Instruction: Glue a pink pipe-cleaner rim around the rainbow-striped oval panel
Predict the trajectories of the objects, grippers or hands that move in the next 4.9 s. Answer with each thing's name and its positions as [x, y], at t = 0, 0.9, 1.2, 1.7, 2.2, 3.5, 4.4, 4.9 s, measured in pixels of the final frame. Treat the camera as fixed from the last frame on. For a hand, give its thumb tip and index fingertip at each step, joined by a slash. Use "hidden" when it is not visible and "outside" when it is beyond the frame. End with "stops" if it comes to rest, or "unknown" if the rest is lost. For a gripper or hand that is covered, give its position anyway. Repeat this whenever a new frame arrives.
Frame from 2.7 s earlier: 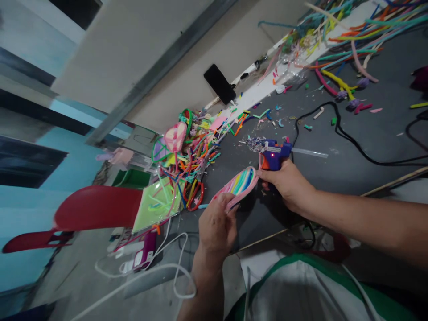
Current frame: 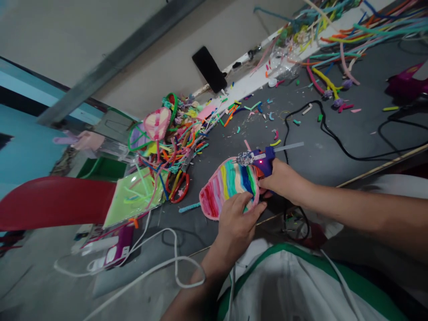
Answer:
rainbow-striped oval panel with pink pipe-cleaner rim: [229, 187] [229, 186] [230, 187] [223, 184] [244, 201] [238, 211] [237, 217] [235, 213]
blue hot glue gun: [261, 160] [299, 130] stops
left hand: [254, 212]/[265, 203] [251, 206]/[250, 187] [255, 202]/[247, 183] [209, 176]/[200, 140] [221, 173]/[228, 160] [218, 180]/[229, 173] [225, 182]/[227, 183] [203, 209]/[199, 200]
right hand: [258, 185]/[260, 173] [290, 124]/[314, 129] [246, 189]/[256, 196] [251, 169]/[247, 167] [255, 172]/[248, 155] [251, 182]/[240, 162] [248, 190]/[235, 180] [255, 183]/[242, 178]

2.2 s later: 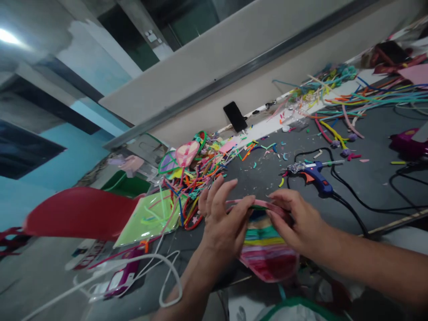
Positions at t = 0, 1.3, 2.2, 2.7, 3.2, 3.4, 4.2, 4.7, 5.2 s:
rainbow-striped oval panel with pink pipe-cleaner rim: [264, 241] [258, 250] [255, 256] [254, 252] [250, 254] [251, 256] [259, 232] [250, 237] [253, 258]
left hand: [244, 210]/[253, 200] [240, 215]/[250, 210] [246, 218]/[247, 219] [223, 243]/[219, 232] [231, 235]/[233, 226] [234, 234]/[235, 225] [242, 205]/[251, 199] [236, 219]/[242, 209] [238, 252]/[246, 235]
right hand: [274, 212]/[270, 198] [270, 221]/[262, 203] [266, 228]/[255, 217] [273, 223]/[262, 216] [269, 227]/[259, 204] [270, 227]/[256, 212] [267, 198]/[261, 188] [272, 213]/[255, 195] [282, 234]/[257, 219]

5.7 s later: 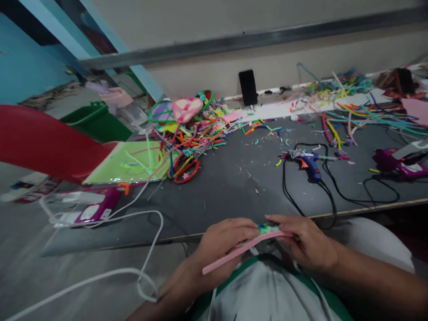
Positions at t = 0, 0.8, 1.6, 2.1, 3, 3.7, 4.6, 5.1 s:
rainbow-striped oval panel with pink pipe-cleaner rim: [265, 233] [254, 228] [252, 230] [255, 230] [264, 225] [264, 236] [254, 244] [215, 133]
blue hot glue gun: [308, 161] [308, 161] [308, 161] [308, 161] [309, 157] [302, 160] [304, 175] [337, 124]
left hand: [247, 246]/[262, 237] [250, 226]/[255, 222] [249, 217]/[249, 224] [253, 222]/[254, 218] [258, 214]/[260, 211] [253, 228]/[254, 223] [239, 250]/[247, 241] [198, 135]/[198, 123]
right hand: [282, 235]/[275, 231] [270, 235]/[265, 227] [269, 232]/[264, 227] [273, 226]/[267, 222] [307, 167]/[315, 154] [308, 173]/[316, 164] [300, 192]/[298, 180] [323, 144]/[329, 136]

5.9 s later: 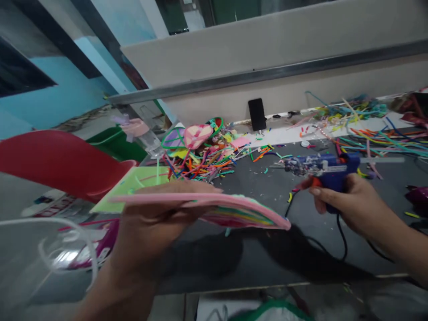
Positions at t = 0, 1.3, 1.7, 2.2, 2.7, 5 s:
rainbow-striped oval panel with pink pipe-cleaner rim: [231, 214] [244, 263] [254, 259] [253, 257] [255, 257] [260, 254]
blue hot glue gun: [328, 171] [331, 211] [318, 208] [319, 214] [311, 222] [320, 225]
left hand: [207, 207]/[216, 198] [252, 232]/[265, 213] [253, 227]/[262, 225] [247, 247]/[252, 244] [248, 243]/[250, 251] [242, 236]/[251, 250]
right hand: [311, 188]/[311, 188] [312, 227]/[316, 219] [304, 222]/[308, 218] [309, 233]/[307, 229] [305, 242]/[306, 247] [315, 244]/[315, 252]

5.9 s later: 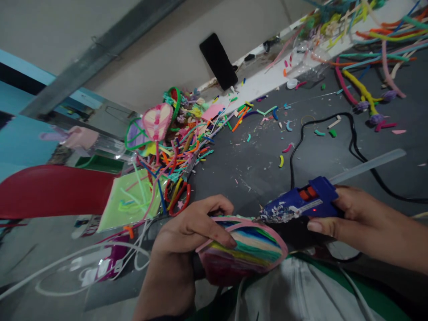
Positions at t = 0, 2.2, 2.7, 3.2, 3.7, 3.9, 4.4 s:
rainbow-striped oval panel with pink pipe-cleaner rim: [241, 252] [244, 252] [241, 254] [239, 262] [241, 256] [242, 256] [243, 260]
blue hot glue gun: [307, 202] hidden [324, 155] [330, 149] [334, 156] stops
left hand: [217, 236]/[234, 246] [219, 236]/[235, 245] [229, 234]/[239, 235] [228, 228]/[239, 189] [228, 236]/[241, 195] [230, 234]/[241, 190] [232, 234]/[238, 181]

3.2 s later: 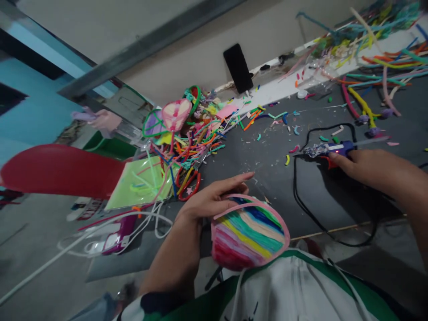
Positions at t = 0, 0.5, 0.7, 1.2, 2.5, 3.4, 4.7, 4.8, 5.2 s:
rainbow-striped oval panel with pink pipe-cleaner rim: [248, 235] [251, 229] [252, 228] [253, 231] [255, 233] [255, 234] [256, 236] [257, 239] [249, 227]
left hand: [240, 207]/[251, 176] [241, 212]/[253, 181] [242, 210]/[253, 177] [245, 210]/[252, 168] [246, 213]/[258, 191] [250, 211]/[256, 213] [257, 209]/[262, 208] [257, 208]/[261, 207] [253, 188]/[252, 188]
right hand: [330, 156]/[350, 167] [281, 205]/[280, 214] [275, 208]/[277, 214] [272, 210]/[277, 207] [274, 220]/[279, 212] [274, 214]/[275, 214] [268, 210]/[276, 215] [267, 211]/[276, 214] [277, 191]/[273, 188]

